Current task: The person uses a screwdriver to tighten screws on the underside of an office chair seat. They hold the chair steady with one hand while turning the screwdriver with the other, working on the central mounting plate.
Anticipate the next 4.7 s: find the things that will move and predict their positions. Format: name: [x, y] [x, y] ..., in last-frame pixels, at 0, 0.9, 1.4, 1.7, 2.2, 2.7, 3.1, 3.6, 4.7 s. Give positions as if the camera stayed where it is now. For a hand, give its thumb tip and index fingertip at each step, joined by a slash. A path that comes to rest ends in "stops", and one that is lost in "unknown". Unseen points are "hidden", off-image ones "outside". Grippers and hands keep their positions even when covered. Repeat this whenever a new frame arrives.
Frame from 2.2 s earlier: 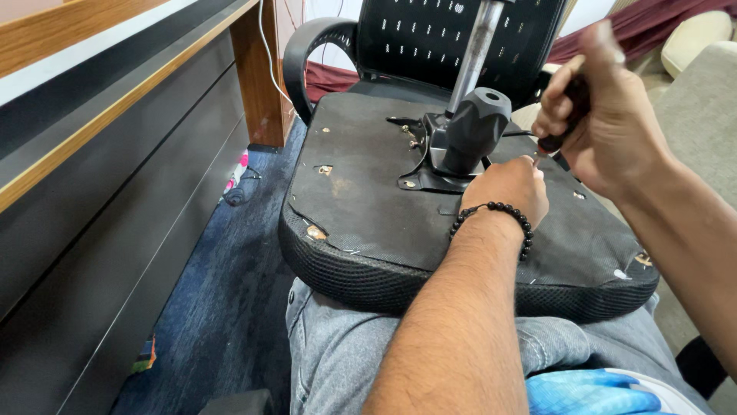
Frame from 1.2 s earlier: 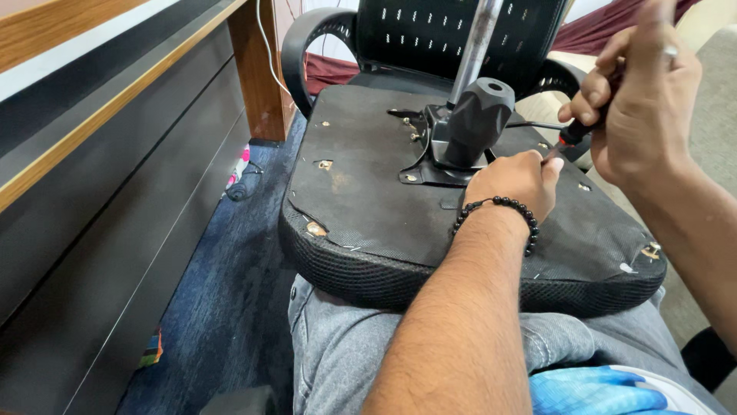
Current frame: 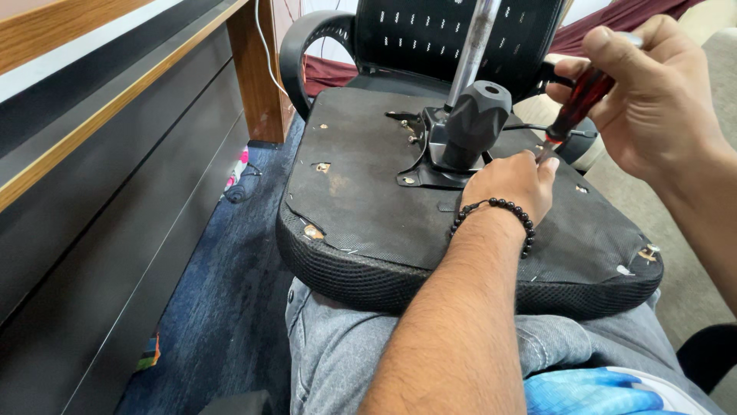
red and black screwdriver: [575, 111] [578, 112] [573, 111] [586, 118] [569, 115] [584, 113] [573, 111] [578, 111] [591, 117]
left hand: [553, 162]/[531, 178] [554, 158]/[537, 164] [552, 157]/[533, 171] [554, 161]/[532, 176] [549, 162]/[531, 175] [550, 163]/[534, 175] [548, 162]/[533, 169] [552, 161]/[533, 169] [551, 165]/[538, 174]
right hand: [607, 29]/[617, 41] [607, 47]/[607, 48] [623, 33]/[615, 50] [608, 37]/[616, 87] [603, 44]/[589, 64] [654, 22]/[604, 78] [624, 39]/[612, 48] [646, 32]/[598, 75] [610, 42]/[630, 91]

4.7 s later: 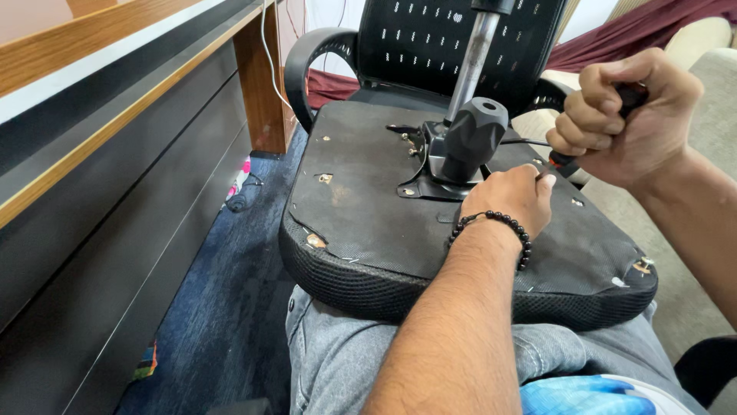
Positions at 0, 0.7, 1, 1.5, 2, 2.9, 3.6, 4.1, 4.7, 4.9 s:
left hand: [550, 179]/[537, 187] [548, 181]/[537, 187] [545, 184]/[539, 185] [547, 181]/[536, 183] [562, 188]/[541, 194] [554, 171]/[543, 178] [555, 183]/[544, 182] [552, 183]/[544, 178] [544, 188]/[539, 185] [546, 188]/[540, 184]
right hand: [605, 65]/[625, 111] [635, 65]/[624, 103] [634, 59]/[614, 97] [628, 58]/[635, 60] [614, 46]/[617, 114] [647, 29]/[633, 74] [655, 44]/[636, 104] [655, 58]/[630, 75] [651, 40]/[665, 99] [648, 43]/[663, 108]

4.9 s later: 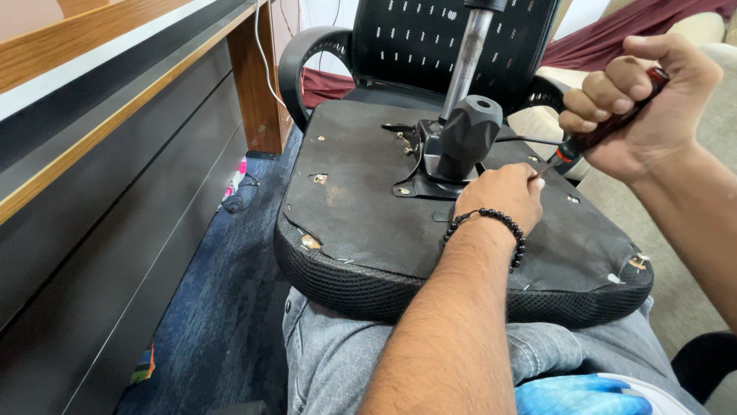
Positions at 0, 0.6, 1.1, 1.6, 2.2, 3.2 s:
red and black screwdriver: [595, 130] [592, 129] [579, 121] [577, 125] [573, 129] [590, 130]
right hand: [640, 37]/[655, 102] [626, 35]/[636, 99] [624, 39]/[598, 76] [653, 57]/[621, 68] [626, 58]/[609, 75] [632, 70]/[624, 104]

